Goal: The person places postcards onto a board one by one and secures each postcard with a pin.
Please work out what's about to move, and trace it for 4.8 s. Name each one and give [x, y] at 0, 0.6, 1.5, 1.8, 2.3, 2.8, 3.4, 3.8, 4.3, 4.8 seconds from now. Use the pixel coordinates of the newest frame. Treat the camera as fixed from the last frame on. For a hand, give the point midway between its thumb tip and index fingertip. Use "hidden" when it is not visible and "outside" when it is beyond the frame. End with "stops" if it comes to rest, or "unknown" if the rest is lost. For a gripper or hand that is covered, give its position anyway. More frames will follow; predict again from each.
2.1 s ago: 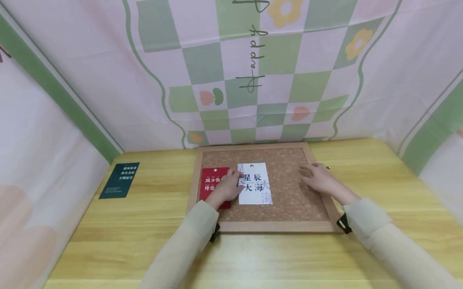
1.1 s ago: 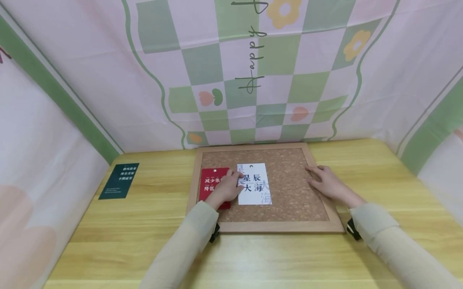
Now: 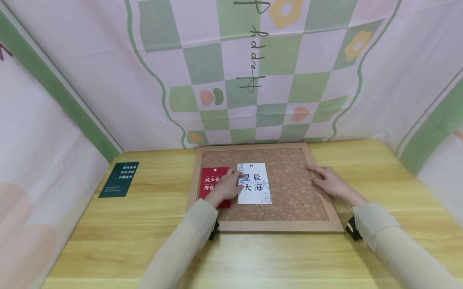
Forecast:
left hand: [254, 180] [253, 178] [194, 156] [163, 161] [136, 169] [128, 181] [125, 186] [127, 191] [129, 191] [132, 192]

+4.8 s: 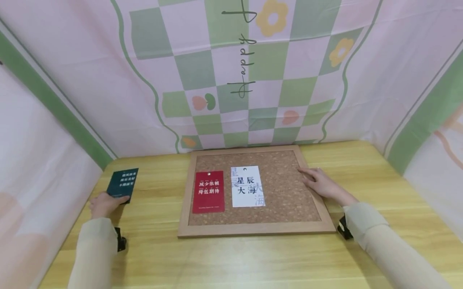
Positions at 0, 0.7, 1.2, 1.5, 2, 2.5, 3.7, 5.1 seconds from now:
dark green postcard: [121, 186] [123, 188] [124, 188] [125, 188] [129, 180] [147, 171] [194, 171] [225, 171]
left hand: [125, 198] [127, 199] [124, 196] [123, 193] [129, 183] [148, 174] [196, 175] [230, 173]

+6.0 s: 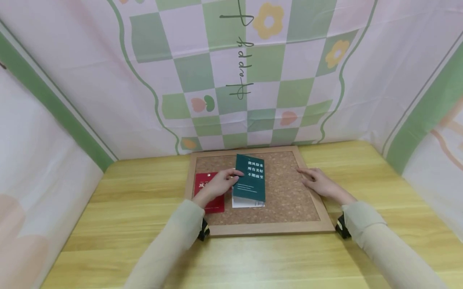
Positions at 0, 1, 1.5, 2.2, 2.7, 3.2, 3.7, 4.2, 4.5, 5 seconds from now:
dark green postcard: [250, 177] [276, 182] [278, 184] [281, 184] [283, 184] [288, 186] stops
left hand: [251, 176] [276, 180] [276, 178] [281, 182] [283, 184] [287, 185] [289, 187] stops
right hand: [308, 175] [307, 174] [308, 174] [308, 174] [320, 164] [333, 165] [329, 167] stops

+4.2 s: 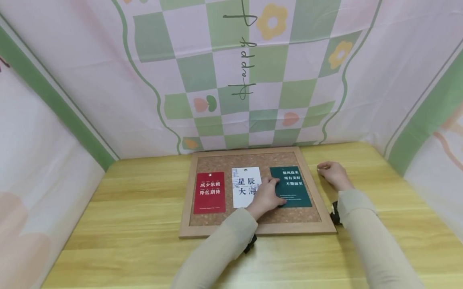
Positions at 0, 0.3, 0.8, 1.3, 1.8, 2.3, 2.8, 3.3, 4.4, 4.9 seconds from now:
small metal pin: [318, 169] [318, 169] [318, 169] [317, 169] [317, 169] [311, 160] [293, 163] [284, 166] stops
right hand: [328, 168] [328, 169] [327, 170] [327, 170] [327, 168] [320, 159] [303, 162] [295, 163] stops

